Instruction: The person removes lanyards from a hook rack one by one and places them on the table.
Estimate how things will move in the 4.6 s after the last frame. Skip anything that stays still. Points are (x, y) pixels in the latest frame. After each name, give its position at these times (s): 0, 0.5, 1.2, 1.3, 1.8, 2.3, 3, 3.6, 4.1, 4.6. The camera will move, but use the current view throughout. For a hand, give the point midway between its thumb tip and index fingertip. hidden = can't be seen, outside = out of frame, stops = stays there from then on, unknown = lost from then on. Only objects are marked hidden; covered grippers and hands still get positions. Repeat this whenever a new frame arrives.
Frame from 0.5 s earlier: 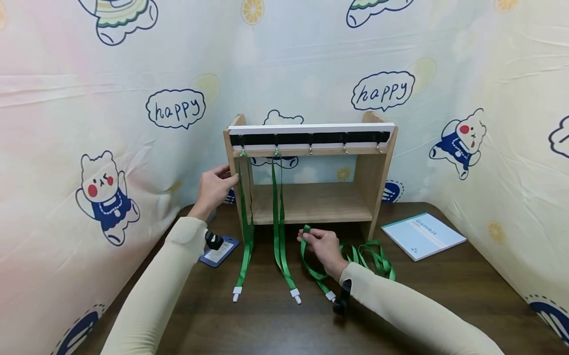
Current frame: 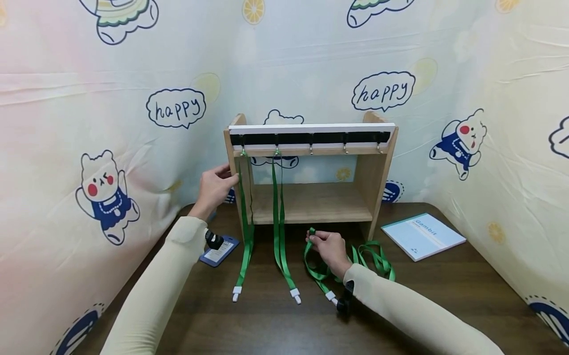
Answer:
right hand: (301, 236) (309, 237) (311, 233) (311, 234) (309, 233) (312, 217) (315, 171) (299, 162) (284, 163) (273, 159)

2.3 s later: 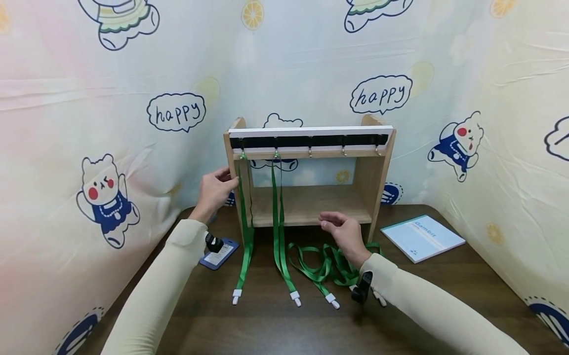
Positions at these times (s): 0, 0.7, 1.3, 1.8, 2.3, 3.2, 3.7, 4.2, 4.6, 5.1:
green lanyard with white clip: (278, 235) (278, 235) (278, 235) (278, 235) (278, 235) (276, 234) (273, 234) (277, 235) (289, 241) (289, 252)
right hand: (312, 219) (314, 173) (298, 164) (283, 165) (273, 161) (259, 163) (258, 162) (268, 167) (281, 178) (287, 203)

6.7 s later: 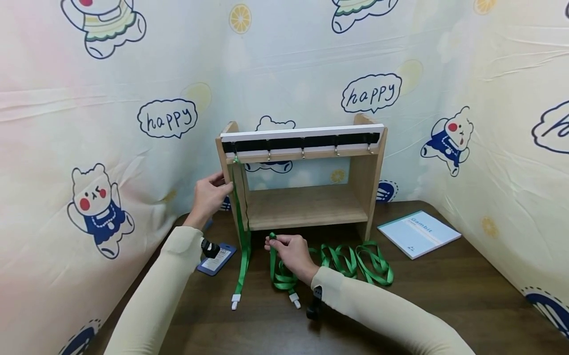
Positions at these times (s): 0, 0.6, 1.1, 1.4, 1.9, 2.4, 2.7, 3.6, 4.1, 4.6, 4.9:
right hand: (259, 240) (262, 247) (265, 250) (268, 247) (270, 245) (270, 232) (274, 213) (257, 175) (242, 171) (231, 166) (226, 168)

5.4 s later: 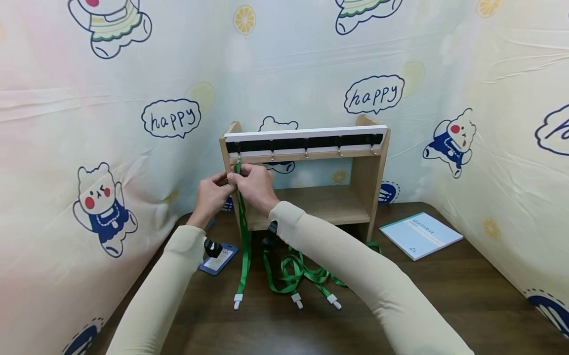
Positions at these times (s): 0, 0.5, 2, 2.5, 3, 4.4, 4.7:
green lanyard with white clip: (245, 236) (246, 234) (251, 257) (244, 269) (240, 272) stops
right hand: (221, 172) (224, 165) (226, 225) (218, 241) (216, 241) (229, 247) (233, 249)

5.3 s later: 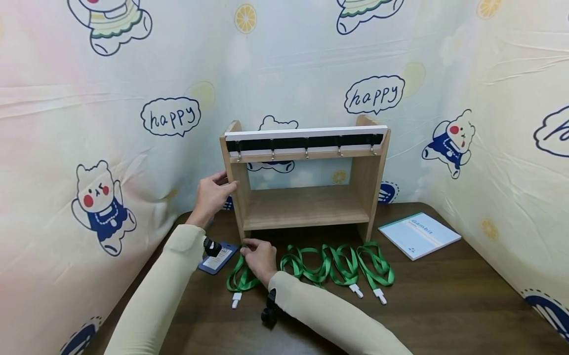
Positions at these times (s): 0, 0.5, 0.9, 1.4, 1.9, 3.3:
right hand: (232, 245) (233, 243) (231, 242) (238, 236) (259, 219) (360, 167)

